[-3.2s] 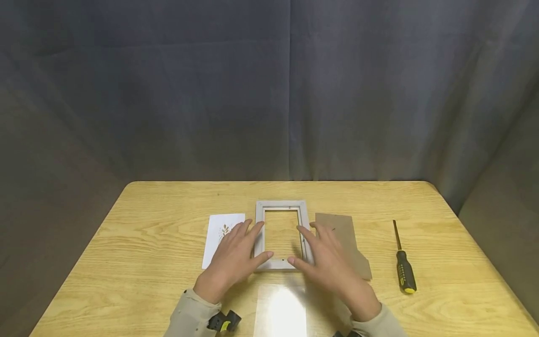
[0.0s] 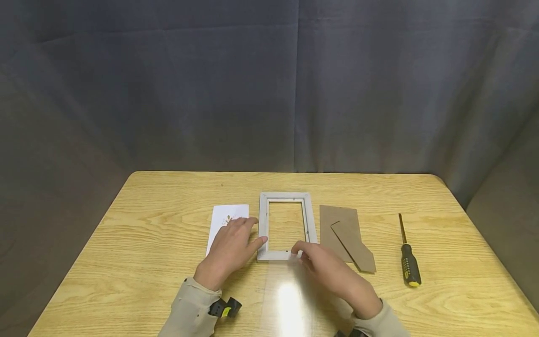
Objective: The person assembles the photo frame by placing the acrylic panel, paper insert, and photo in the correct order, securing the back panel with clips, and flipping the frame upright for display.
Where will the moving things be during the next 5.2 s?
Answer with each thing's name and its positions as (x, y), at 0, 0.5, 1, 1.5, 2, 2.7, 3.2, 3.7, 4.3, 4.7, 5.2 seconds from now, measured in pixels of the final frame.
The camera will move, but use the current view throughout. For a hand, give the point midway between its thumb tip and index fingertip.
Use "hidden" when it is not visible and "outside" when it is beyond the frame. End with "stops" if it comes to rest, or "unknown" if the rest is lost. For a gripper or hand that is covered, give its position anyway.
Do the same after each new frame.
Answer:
clear acrylic panel: (287, 290) (289, 268) (299, 248) (310, 234) (311, 224) (310, 218) (308, 216) (309, 215) (307, 212) (308, 207) (302, 204)
left hand: (263, 224) (269, 226) (270, 226) (271, 227) (270, 227) (270, 235) (270, 236) stops
right hand: (297, 252) (306, 237) (319, 225) (331, 215) (335, 209) (335, 206) (334, 207) (334, 207) (330, 204) (332, 202) (326, 199)

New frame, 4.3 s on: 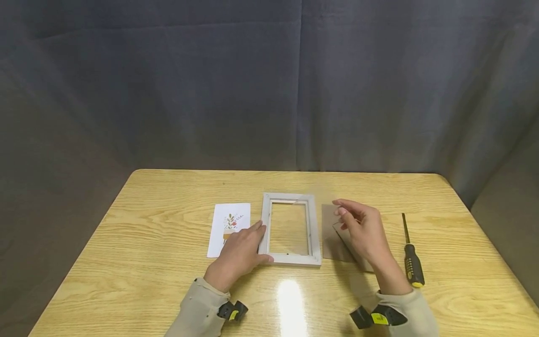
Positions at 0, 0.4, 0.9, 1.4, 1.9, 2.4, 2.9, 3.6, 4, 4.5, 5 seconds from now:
clear acrylic panel: (309, 212) (310, 207) (304, 203) (295, 204) (290, 209) (289, 214) (290, 218) (288, 223) stops
right hand: (333, 204) (334, 201) (328, 199) (320, 198) (314, 202) (309, 208) (309, 202) (306, 208) (306, 211) (305, 214) (307, 217)

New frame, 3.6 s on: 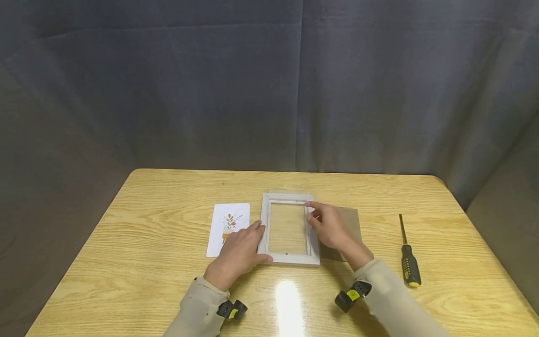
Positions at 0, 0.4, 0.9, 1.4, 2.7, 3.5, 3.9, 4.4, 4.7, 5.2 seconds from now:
right hand: (305, 208) (305, 211) (304, 214) (306, 217) (290, 220) (287, 232) (282, 230) (282, 231) (282, 232) (278, 229)

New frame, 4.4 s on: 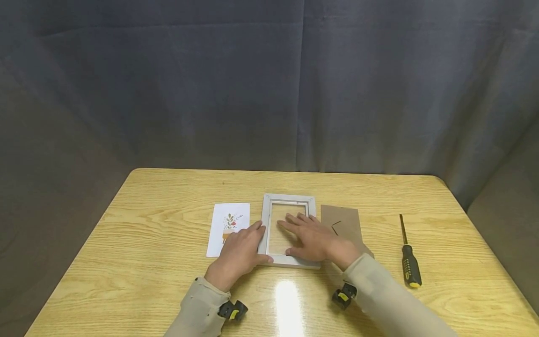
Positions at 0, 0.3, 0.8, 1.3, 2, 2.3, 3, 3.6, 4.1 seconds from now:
right hand: (282, 231) (282, 232) (278, 229) (280, 227) (285, 218) (288, 218) (299, 218) (309, 216) (312, 220)

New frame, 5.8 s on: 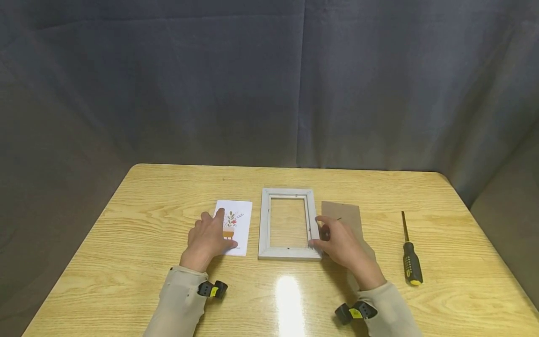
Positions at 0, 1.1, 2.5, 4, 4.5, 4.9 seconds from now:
white photo with floral print: (230, 227) (232, 227) (245, 199) (233, 184) (257, 200) (273, 208)
left hand: (234, 223) (231, 223) (236, 204) (223, 181) (254, 200) (267, 206)

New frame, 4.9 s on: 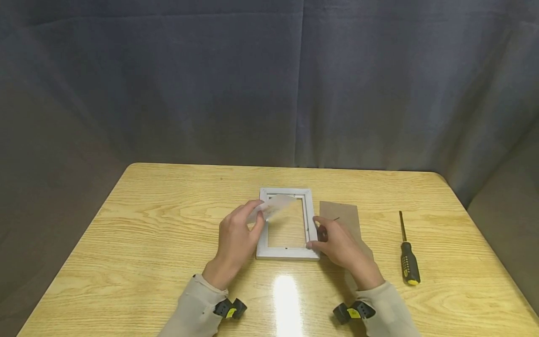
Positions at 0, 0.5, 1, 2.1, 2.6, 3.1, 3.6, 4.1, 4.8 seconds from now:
white photo with floral print: (271, 208) (286, 221) (284, 223) stops
left hand: (264, 206) (285, 227) (287, 232) (286, 235) (281, 236) stops

